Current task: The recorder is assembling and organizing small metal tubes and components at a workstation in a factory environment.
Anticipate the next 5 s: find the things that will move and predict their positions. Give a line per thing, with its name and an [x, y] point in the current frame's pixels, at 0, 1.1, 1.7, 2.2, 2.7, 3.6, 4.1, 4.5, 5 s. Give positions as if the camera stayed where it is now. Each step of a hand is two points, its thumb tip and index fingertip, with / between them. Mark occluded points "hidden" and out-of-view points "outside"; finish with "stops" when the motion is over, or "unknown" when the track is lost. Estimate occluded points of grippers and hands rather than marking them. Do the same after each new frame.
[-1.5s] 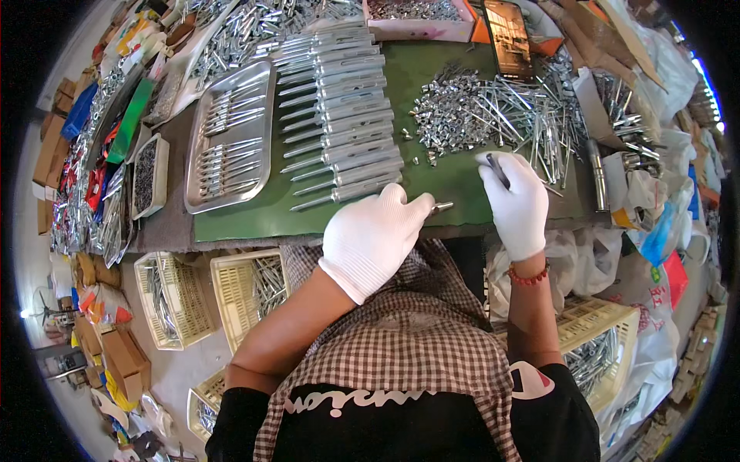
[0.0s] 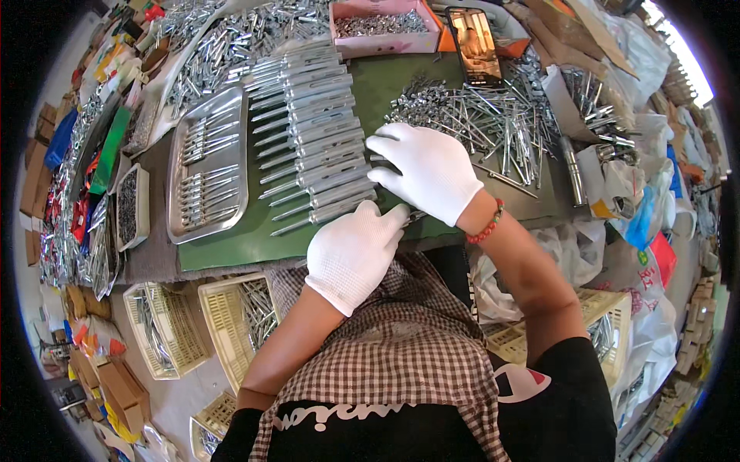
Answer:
silver metal tube with pointed rod: [372, 229] [379, 230] [385, 230] [378, 234] [371, 231] [376, 230] [374, 232] [377, 226] [225, 318]
slim metal hand tool: hidden [475, 172] [445, 177] [446, 224] [435, 214] [444, 201] [466, 180] [453, 211] [468, 184]
left hand: [393, 233]/[396, 219] [399, 232]/[403, 218] [407, 232]/[411, 216] [407, 234]/[411, 217] [403, 230]/[408, 212] [408, 228]/[414, 208] [407, 228]/[412, 211] [410, 225]/[408, 221] [240, 302]/[233, 284]
right hand: [382, 172]/[380, 146] [460, 171]/[461, 164] [436, 182]/[444, 174] [436, 221]/[435, 214] [428, 216]/[434, 211] [432, 212]/[447, 204] [492, 150]/[458, 180] [485, 166]/[457, 197] [492, 143]/[466, 174]

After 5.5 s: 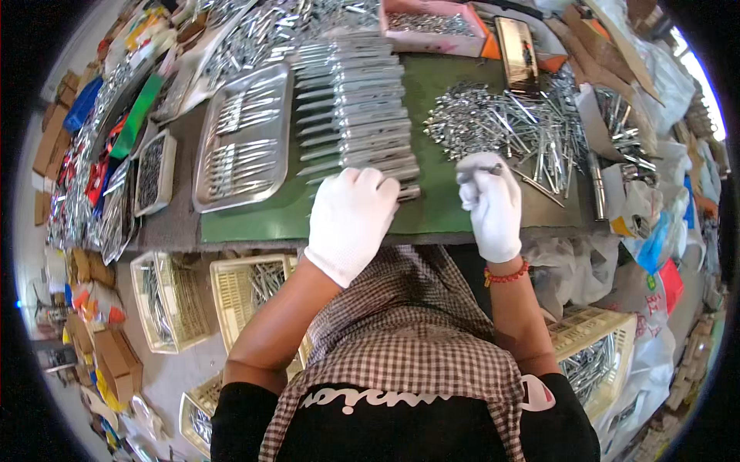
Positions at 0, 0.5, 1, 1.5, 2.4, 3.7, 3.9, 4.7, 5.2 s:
silver metal tube with pointed rod: [370, 199] [387, 193] [411, 211] [413, 210] [403, 218] stops
slim metal hand tool: [483, 171] [476, 189] [486, 200] [491, 199] hidden [496, 190] [492, 209] [477, 209] [499, 179]
left hand: [390, 206]/[391, 189] [410, 204]/[412, 177] [428, 216]/[440, 187] [424, 212]/[445, 192] [425, 215]/[434, 202] [435, 218]/[444, 205] [436, 217]/[443, 204] [441, 222]/[451, 200] [440, 221]/[443, 207]
right hand: [480, 172]/[464, 165] [467, 185]/[452, 177] [471, 200]/[465, 207] [469, 204]/[470, 196] [437, 74]/[435, 69] [491, 189]/[493, 185] [479, 209]/[481, 201] [470, 212]/[482, 207] [522, 155]/[488, 180]

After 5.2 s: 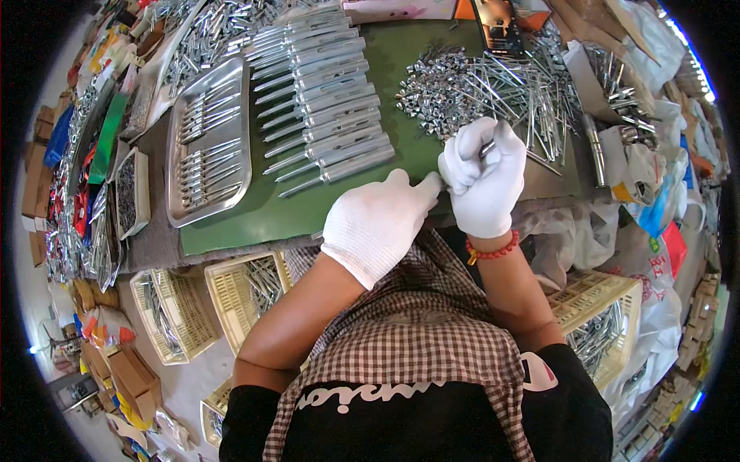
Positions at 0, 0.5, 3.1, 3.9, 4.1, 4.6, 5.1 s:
silver metal tube with pointed rod: [385, 209] [404, 202] hidden hidden hidden hidden hidden
left hand: [422, 203]/[424, 188] [432, 191]/[426, 188] [254, 258]/[241, 251] [326, 275]/[319, 256] [332, 275]/[325, 254] [426, 262]/[437, 240] [402, 274]/[407, 252]
right hand: [507, 123]/[469, 155] [514, 129]/[477, 159] [522, 170]/[538, 165] [480, 179]/[479, 169] [481, 176]/[477, 174] [535, 175]/[534, 174] [517, 174]/[519, 170]

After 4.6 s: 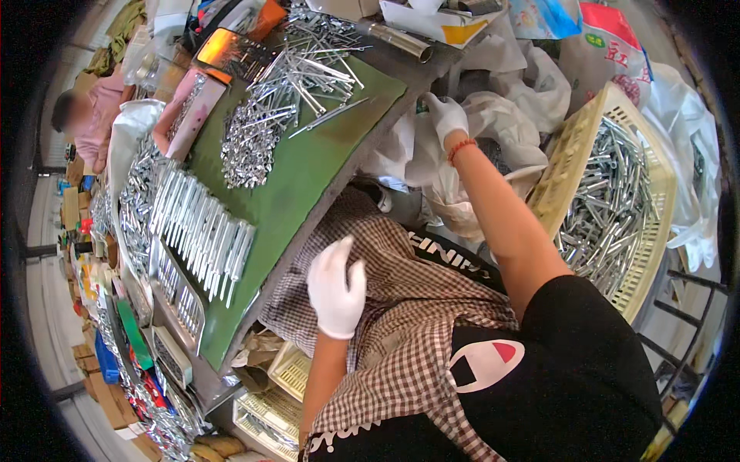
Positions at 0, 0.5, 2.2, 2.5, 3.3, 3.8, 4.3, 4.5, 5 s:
silver metal tube with pointed rod: [240, 261] [240, 261] [240, 261] [240, 261] [240, 261] [240, 261] [249, 278] [255, 268] [264, 263]
slim metal hand tool: hidden hidden hidden hidden hidden hidden [315, 207] [296, 203] [308, 197]
left hand: [357, 264]/[346, 242] [349, 286]/[336, 268] [293, 355]/[286, 346] [326, 381]/[322, 373] [336, 376]/[334, 367] [277, 303]/[260, 292] [271, 268]/[253, 259] [283, 260]/[267, 245] [282, 256]/[273, 229]
right hand: [422, 101]/[425, 101] [414, 114]/[416, 108] [420, 99]/[422, 98] [457, 197]/[452, 191] [457, 194]/[452, 187] [424, 158]/[419, 154] [309, 218]/[306, 216] [287, 215]/[286, 209] [298, 215]/[304, 208]

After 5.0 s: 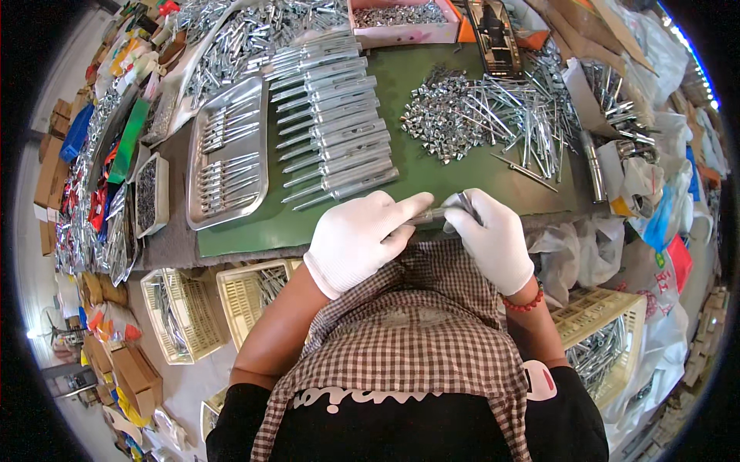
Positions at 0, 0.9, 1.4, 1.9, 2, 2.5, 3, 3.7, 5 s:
slim metal hand tool: [469, 209] [461, 207] [457, 205] [474, 169] [471, 168] [470, 205] [456, 211] [474, 171] [407, 191]
left hand: [402, 229]/[421, 204] [410, 217]/[420, 204] [410, 218]/[419, 202] [412, 220]/[422, 206] [412, 221]/[422, 207] [414, 220]/[423, 202] [415, 221]/[426, 201] [412, 226]/[420, 207] [356, 190]/[350, 173]
right hand: [451, 214]/[453, 210] [443, 160]/[438, 153] [442, 203]/[442, 196] [473, 168]/[471, 161] [471, 167]/[468, 159] [457, 206]/[458, 198] [448, 212]/[451, 208] [498, 140]/[464, 176] [397, 192]/[396, 186]

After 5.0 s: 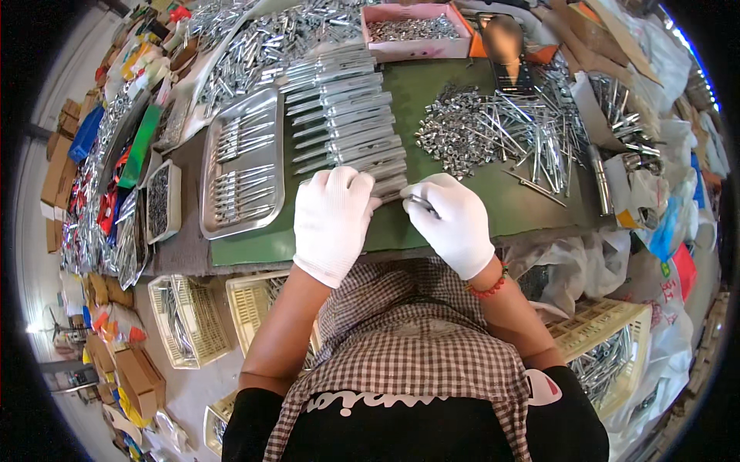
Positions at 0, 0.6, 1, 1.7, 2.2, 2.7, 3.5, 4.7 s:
silver metal tube with pointed rod: [353, 202] [368, 230] [390, 234] [395, 237] [390, 237] [392, 238] stops
slim metal hand tool: [422, 204] [466, 202] [464, 215] [472, 158] [459, 217] [470, 221] [460, 225] [446, 225]
left hand: [372, 203]/[366, 186] [403, 235]/[402, 209] [419, 244]/[423, 216] [417, 234]/[427, 221] [419, 233]/[427, 219] [421, 234]/[427, 218] [427, 236]/[433, 220] [420, 238]/[433, 220]
right hand: [412, 205]/[411, 199] [453, 207]/[442, 195] [458, 220]/[447, 223] [476, 159]/[477, 150] [450, 217]/[449, 207] [458, 212]/[463, 208] [453, 225]/[457, 218] [452, 228]/[459, 222]

